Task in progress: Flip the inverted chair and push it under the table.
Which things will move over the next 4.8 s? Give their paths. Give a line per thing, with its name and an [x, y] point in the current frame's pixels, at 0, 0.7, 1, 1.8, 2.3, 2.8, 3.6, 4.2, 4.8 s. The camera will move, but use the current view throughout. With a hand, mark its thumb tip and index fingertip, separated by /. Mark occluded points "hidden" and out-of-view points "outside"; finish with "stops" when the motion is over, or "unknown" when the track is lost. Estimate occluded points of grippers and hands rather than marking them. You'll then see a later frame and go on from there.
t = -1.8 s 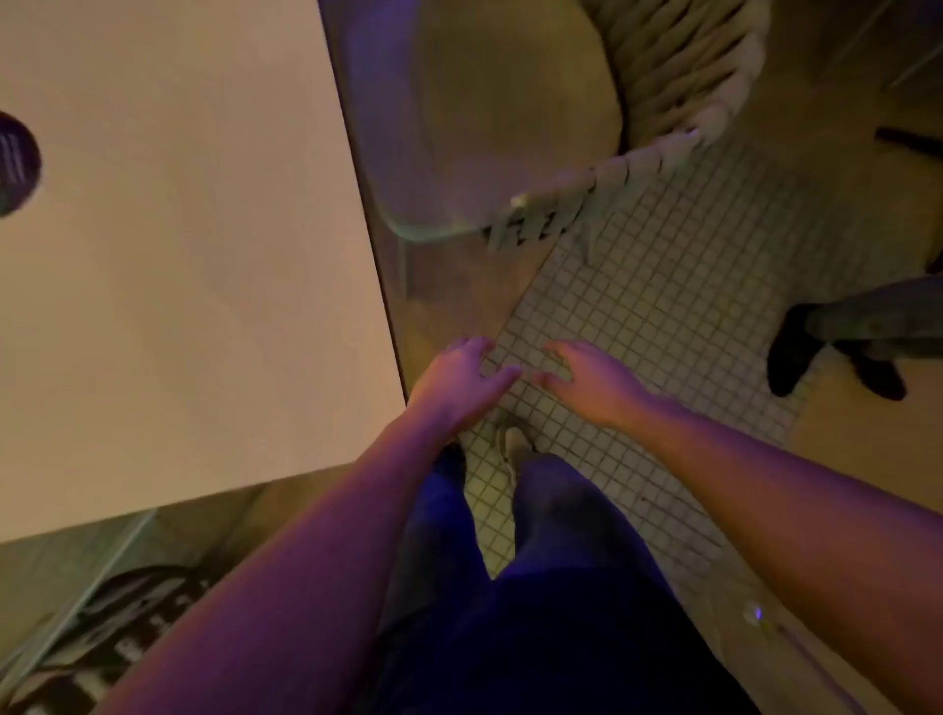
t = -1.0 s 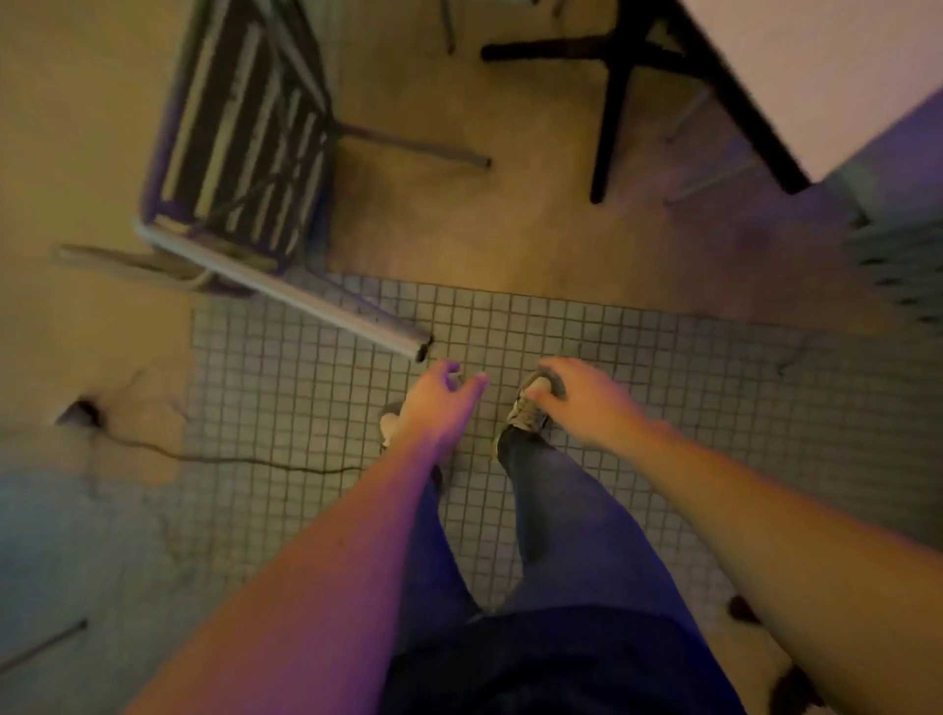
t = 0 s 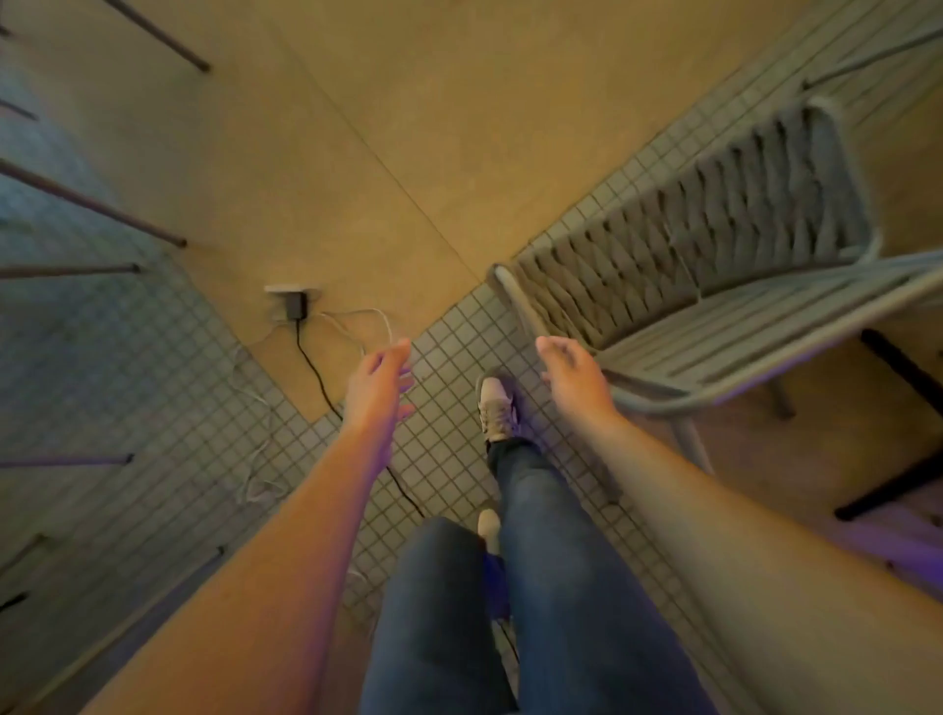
woven chair with bare slatted seat: [737, 302] [737, 302] [737, 302] [737, 302] [650, 327] [655, 334] [699, 271] [739, 250] [779, 334]
left hand: [405, 339]/[410, 346] outside outside [632, 142]/[624, 147] [617, 223]/[610, 216] [644, 219]/[643, 213] [687, 102]/[689, 98] [815, 14]/[794, 3] [930, 136]/[882, 127]
right hand: [539, 339]/[537, 341] [580, 96]/[567, 104] [640, 90]/[622, 99] [559, 207]/[553, 210] [536, 267]/[526, 270] [541, 273]/[530, 282] [535, 207]/[526, 207] [559, 208]/[545, 210] [644, 319]/[638, 329]

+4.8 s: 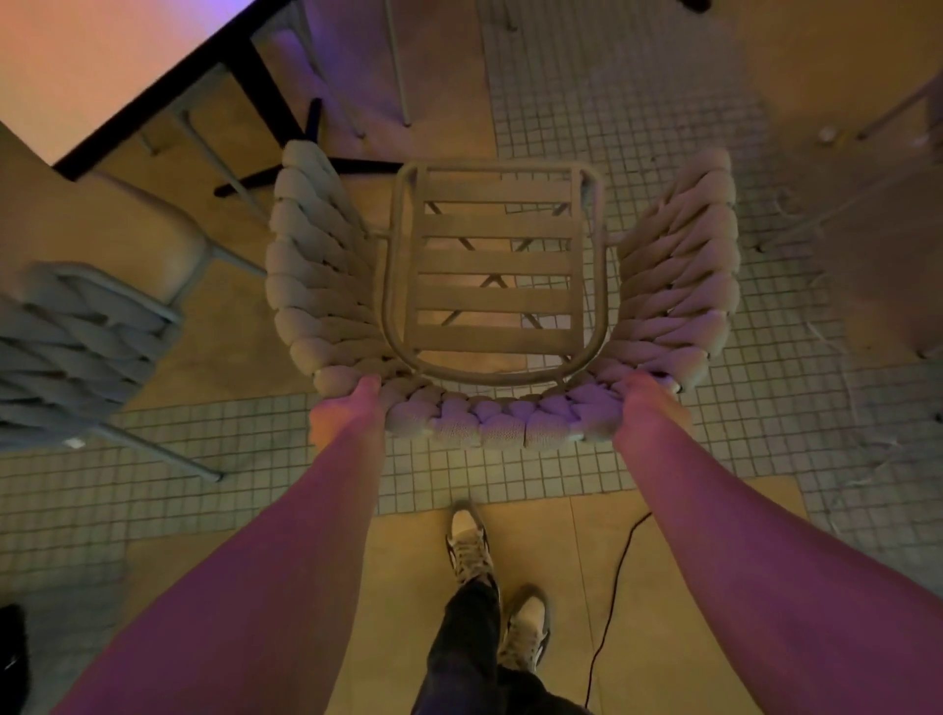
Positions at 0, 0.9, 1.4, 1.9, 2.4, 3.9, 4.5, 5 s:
woven chair with bare slatted seat: [498, 310] [501, 276] [484, 236] [484, 202] [497, 205] [456, 194] [462, 200] [466, 207]
left hand: [376, 373]/[367, 401] [297, 263]/[289, 194] [315, 271]/[273, 222] [302, 201]/[248, 197] [306, 206]/[282, 212] [270, 203]/[258, 222] [282, 202]/[269, 221] [283, 203]/[272, 223]
right hand: [612, 376]/[608, 372] [702, 258]/[731, 202] [659, 142]/[665, 90] [616, 51]/[630, 22] [590, 10]/[602, 7] outside outside outside

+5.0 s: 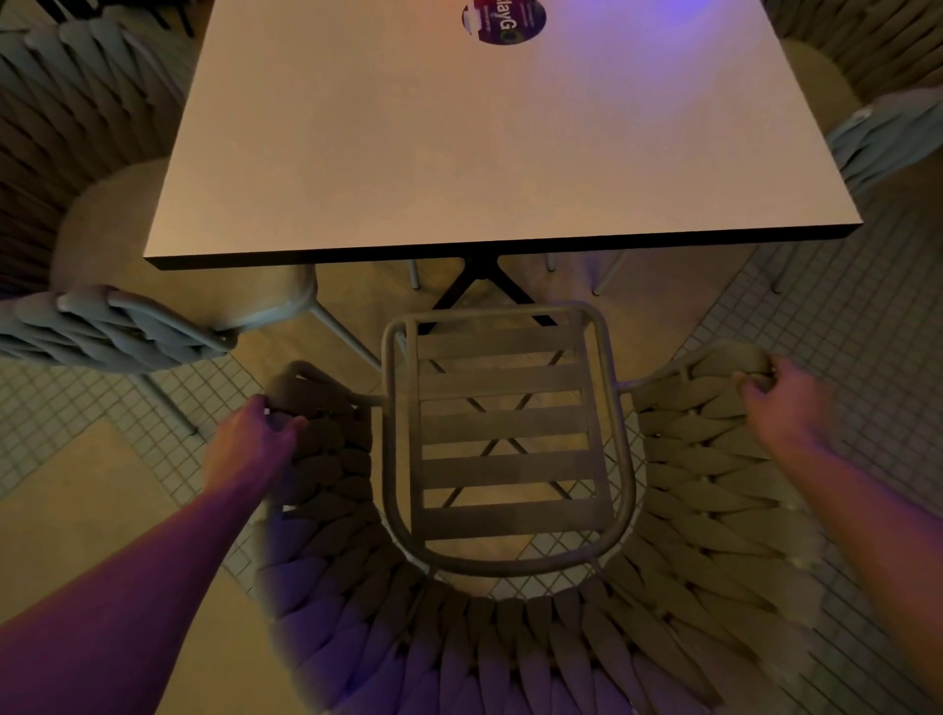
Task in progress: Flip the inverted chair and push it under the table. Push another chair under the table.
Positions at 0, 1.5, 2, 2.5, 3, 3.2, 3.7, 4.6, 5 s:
woven chair with bare slatted seat: [511, 494] [600, 478] stops
woven chair with seat cushion: [847, 88] [847, 88] [847, 88] [847, 88] [847, 88] [847, 88] [842, 62] [867, 62] [888, 72]
left hand: [301, 416]/[279, 421] outside outside outside [886, 78]/[841, 128] [885, 80]/[851, 136] [896, 93]/[882, 131] [907, 127]/[912, 142] [928, 136]/[921, 164]
right hand: [742, 375]/[762, 371] outside outside outside outside outside outside outside outside

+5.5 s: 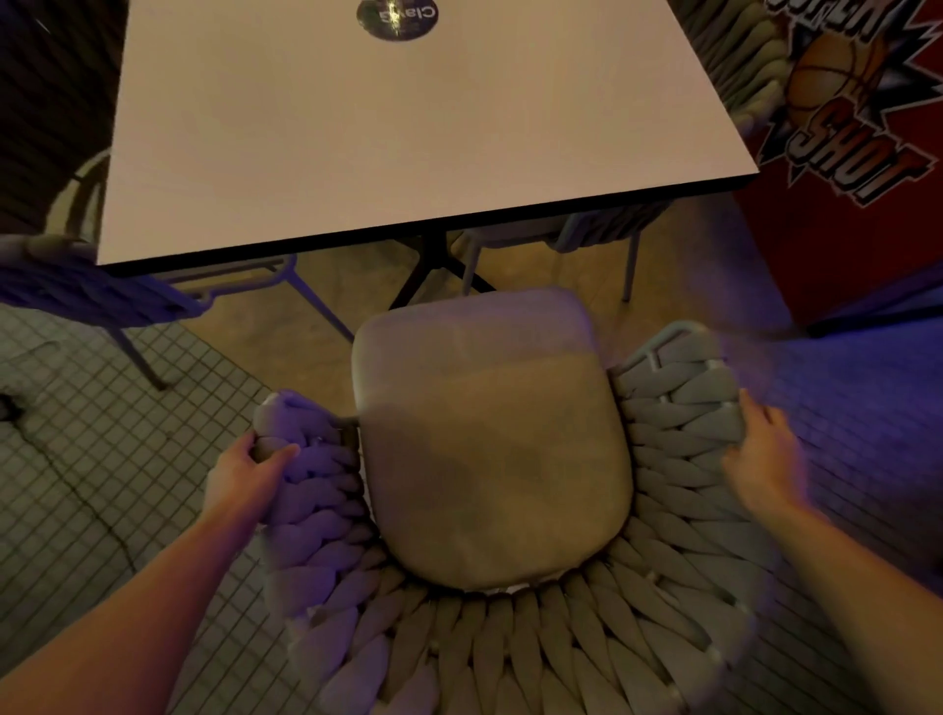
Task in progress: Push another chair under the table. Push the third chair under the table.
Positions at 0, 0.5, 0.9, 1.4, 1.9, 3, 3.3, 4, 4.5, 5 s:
woven chair with seat cushion: [498, 486] [474, 473] [465, 468] [475, 471] [493, 466] [580, 385] stops
left hand: [298, 443]/[265, 434] [266, 419]/[241, 413] [257, 413]/[231, 410] [275, 421]/[249, 411] [293, 412]/[258, 402] outside outside outside outside outside
right hand: [728, 458]/[745, 395] [699, 430]/[709, 371] [685, 430]/[700, 371] [704, 425]/[718, 366] [719, 424]/[733, 366] [52, 380]/[109, 353] outside outside outside outside

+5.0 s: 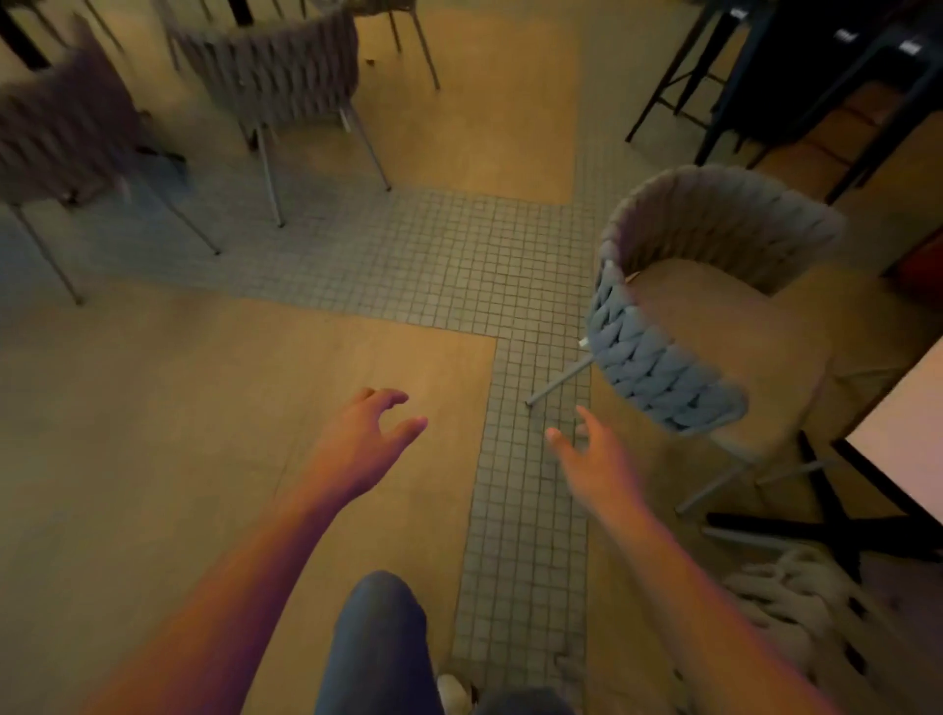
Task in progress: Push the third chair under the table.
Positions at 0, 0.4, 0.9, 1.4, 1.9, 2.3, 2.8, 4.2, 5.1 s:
woven chair with seat cushion: [707, 317] [707, 317] [707, 317] [707, 317] [707, 317] [692, 293] [722, 275] [760, 266] [772, 252]
left hand: [421, 417]/[407, 398] [467, 225]/[462, 217] [595, 139]/[592, 139] [723, 142]/[735, 142] [788, 204]/[822, 205] [792, 212]/[836, 208] [823, 203]/[863, 203] [858, 219]/[905, 218] [862, 218]/[909, 218]
right hand: [549, 424]/[576, 400] [546, 257]/[577, 258] [645, 208]/[669, 230] [713, 239]/[721, 264] [710, 297]/[730, 324] [680, 318]/[701, 351] [685, 299]/[713, 328] [705, 298]/[734, 327] [705, 300]/[733, 328]

